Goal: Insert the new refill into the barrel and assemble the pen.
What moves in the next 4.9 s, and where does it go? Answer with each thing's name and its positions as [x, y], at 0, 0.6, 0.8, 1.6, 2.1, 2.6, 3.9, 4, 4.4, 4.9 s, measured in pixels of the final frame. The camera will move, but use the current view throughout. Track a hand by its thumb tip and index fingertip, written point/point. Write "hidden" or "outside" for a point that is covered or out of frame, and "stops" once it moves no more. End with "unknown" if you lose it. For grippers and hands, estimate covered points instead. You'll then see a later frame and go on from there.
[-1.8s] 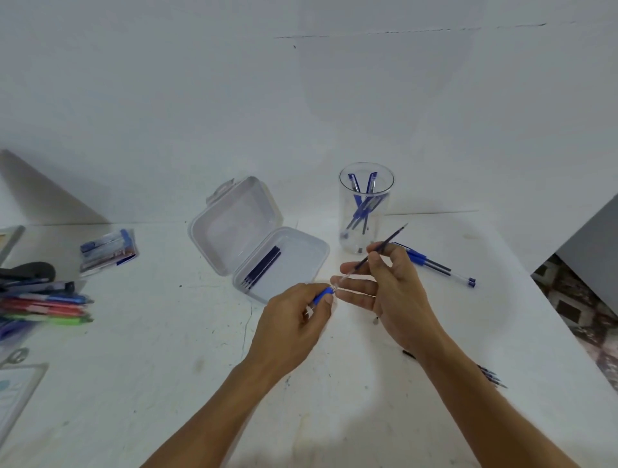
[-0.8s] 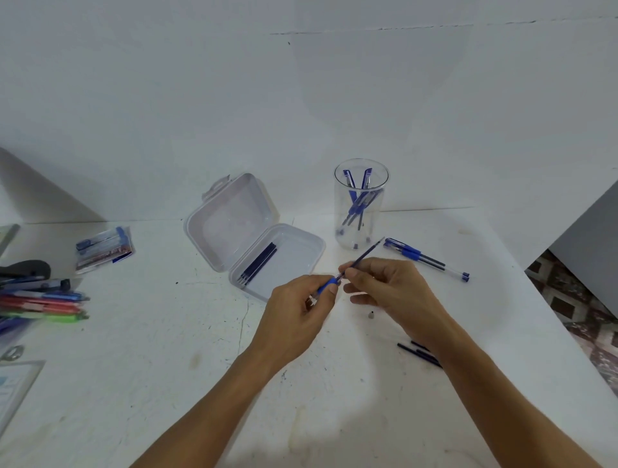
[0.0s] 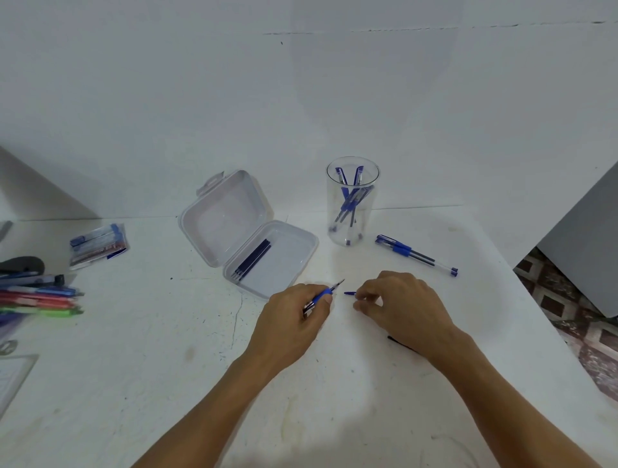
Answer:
clear pen barrel with blue grip: [310, 305] [315, 302] [316, 302] [320, 301] [321, 300] [323, 300] [327, 300] [326, 297] [327, 295] [327, 289]
small metal pen tip: [359, 294] [355, 273] [347, 281] [352, 288] [350, 288] [352, 286] [356, 286] [357, 281] hidden hidden
left hand: [330, 294]/[334, 293] [336, 291]/[341, 289] [337, 290]/[343, 288] [342, 292]/[347, 292] [344, 288]/[348, 293] [343, 289]/[345, 296] [348, 290]/[352, 293] [346, 286]/[350, 293] [343, 287]/[340, 297] [345, 282]/[346, 290]
right hand: [355, 296]/[355, 290] [362, 267]/[353, 268] [356, 275]/[349, 276] [352, 274]/[351, 273] [350, 280]/[352, 287] [349, 269]/[358, 294] [348, 264]/[363, 302] [355, 257]/[353, 289] [354, 270]/[357, 284] [362, 273]/[358, 277]

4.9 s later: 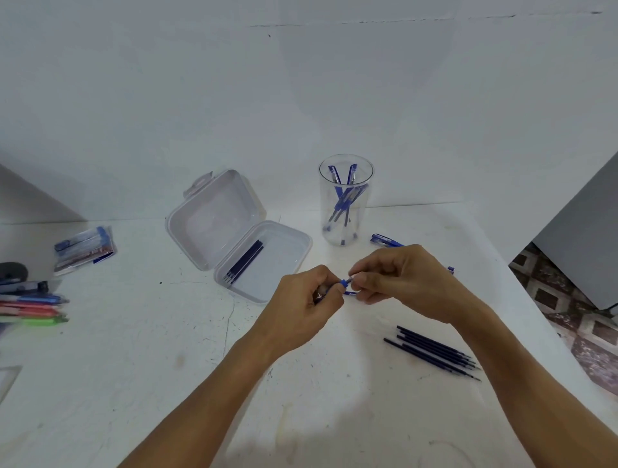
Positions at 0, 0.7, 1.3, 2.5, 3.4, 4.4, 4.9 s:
clear pen barrel with blue grip: [322, 292] [322, 291] [322, 292] [323, 294] [324, 304] [324, 307] [324, 302]
small metal pen tip: hidden [353, 278] [354, 279] hidden hidden [354, 268] [355, 265]
left hand: [339, 284]/[340, 292] [339, 283]/[342, 290] [342, 285]/[344, 290] [341, 287]/[348, 292] [335, 276]/[352, 281] [338, 279]/[356, 286] [338, 277]/[356, 281]
right hand: [357, 275]/[353, 279] [360, 270]/[356, 279] [357, 283]/[348, 271] [358, 274]/[356, 281] [371, 251]/[360, 251] [362, 261]/[354, 264] [361, 266]/[354, 265]

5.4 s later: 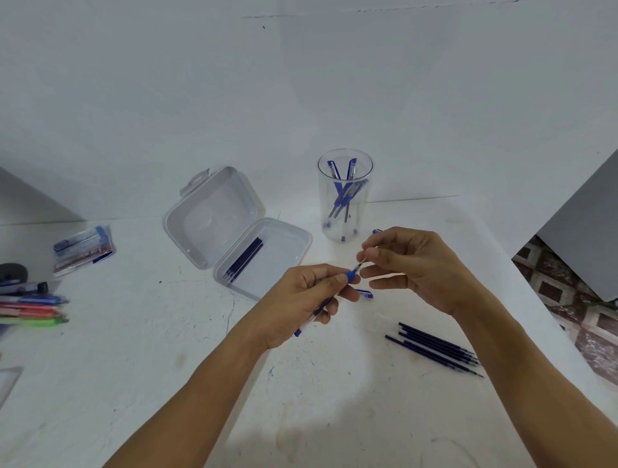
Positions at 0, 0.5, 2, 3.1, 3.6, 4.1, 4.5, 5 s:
clear pen barrel with blue grip: [326, 301] [324, 302] [328, 289] [323, 285] [322, 285] [324, 288] [325, 282] [328, 287]
small metal pen tip: [362, 262] [360, 261] hidden [357, 273] [355, 274] hidden hidden hidden
right hand: [371, 253]/[362, 248] [372, 257]/[361, 251] [354, 260]/[367, 291] [360, 252]/[354, 262] [360, 253]/[354, 269] [353, 273]/[363, 296] [352, 265]/[350, 275] [353, 266]/[363, 287]

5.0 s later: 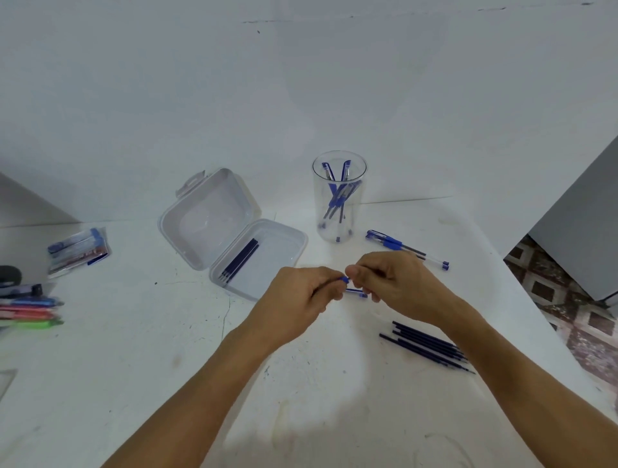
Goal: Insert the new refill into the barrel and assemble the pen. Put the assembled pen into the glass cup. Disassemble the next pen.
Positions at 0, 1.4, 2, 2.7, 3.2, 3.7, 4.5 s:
clear pen barrel with blue grip: [323, 287] [318, 281] [333, 267] [348, 160] [338, 190] hidden hidden
blue and clear pen cap: [355, 292] [350, 271] [360, 258] [372, 137] [346, 166] hidden hidden
clear pen barrel with blue grip: [407, 251] hidden hidden hidden hidden [400, 247] [386, 245]
left hand: [342, 278]/[346, 277] [340, 275]/[332, 254] [344, 263]/[346, 244] [349, 204]/[319, 177] [348, 205]/[316, 178] [361, 250]/[360, 242] [362, 241]/[362, 242]
right hand: [348, 266]/[357, 286] [346, 275]/[340, 269] [347, 263]/[339, 257] [362, 144]/[372, 114] [358, 161]/[352, 157] [391, 247]/[391, 237] [384, 242]/[380, 232]

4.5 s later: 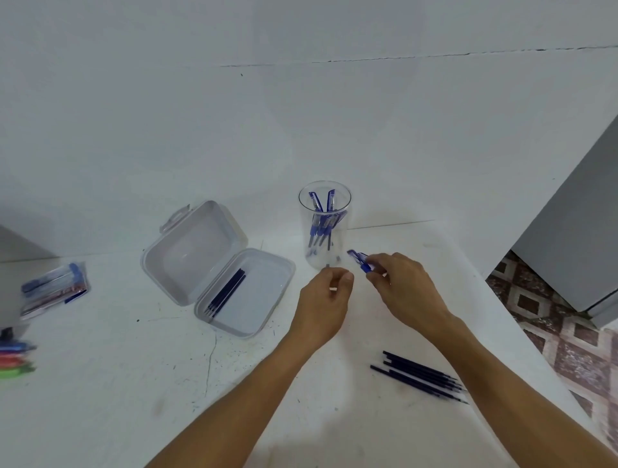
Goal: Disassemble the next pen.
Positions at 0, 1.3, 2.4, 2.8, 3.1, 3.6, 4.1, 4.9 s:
clear pen barrel with blue grip: [373, 273] [306, 319] [319, 321] [320, 317] [320, 318] [321, 318] [300, 329] [296, 330]
blue and clear pen cap: [356, 257] [366, 295] hidden hidden hidden hidden hidden hidden
small metal pen tip: hidden [323, 303] [337, 310] [338, 310] [339, 310] [345, 302] [352, 296] hidden
left hand: [349, 271]/[349, 271] [320, 311]/[313, 319] [335, 314]/[333, 315] [332, 310]/[335, 320] [333, 313]/[330, 323] [334, 314]/[331, 322] [321, 316]/[311, 335] [314, 317]/[307, 333]
right hand: [370, 270]/[367, 259] [358, 296]/[357, 290] [342, 301]/[335, 304] [339, 303]/[332, 298] [341, 300]/[337, 302] [339, 308]/[333, 294] [354, 301]/[353, 298] [327, 319]/[326, 310]

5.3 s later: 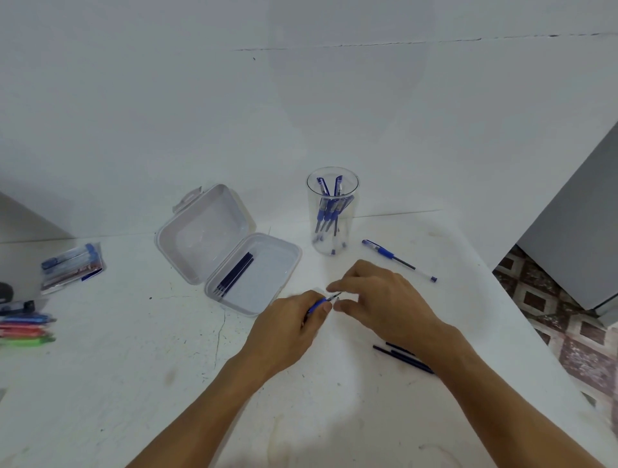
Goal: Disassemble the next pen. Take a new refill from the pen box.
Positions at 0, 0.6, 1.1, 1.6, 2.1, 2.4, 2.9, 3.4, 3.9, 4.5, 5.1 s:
clear pen barrel with blue grip: [309, 312] [304, 315] [302, 329] [308, 337] [311, 335] [315, 334] [317, 334] [315, 349] [297, 356] stops
blue ink refill: [330, 298] [392, 285] [409, 340] [417, 327] [403, 338] [402, 340] hidden hidden hidden hidden hidden
bunch of dark blue refills: [408, 358] [408, 358] [408, 358] [408, 358] [413, 356] [412, 356] [393, 352] stops
blue ink refill: hidden hidden hidden hidden hidden hidden hidden hidden hidden [252, 265] [275, 250]
left hand: [329, 301]/[323, 313] [319, 311]/[319, 305] [320, 319]/[320, 331] [330, 328]/[331, 336] [332, 327]/[332, 331] [335, 327]/[334, 331] [328, 335]/[332, 322] [326, 350]/[327, 331] [248, 261]/[250, 260] [249, 263]/[242, 263] [265, 251]/[265, 259]
right hand: [335, 301]/[325, 283] [420, 288]/[413, 283] [437, 353]/[429, 350] [421, 344]/[419, 322] [424, 335]/[407, 334] [421, 333]/[406, 332] [412, 322]/[402, 318] [393, 322]/[383, 317] [379, 309]/[372, 307] [373, 309]/[366, 306] [374, 303]/[368, 297]

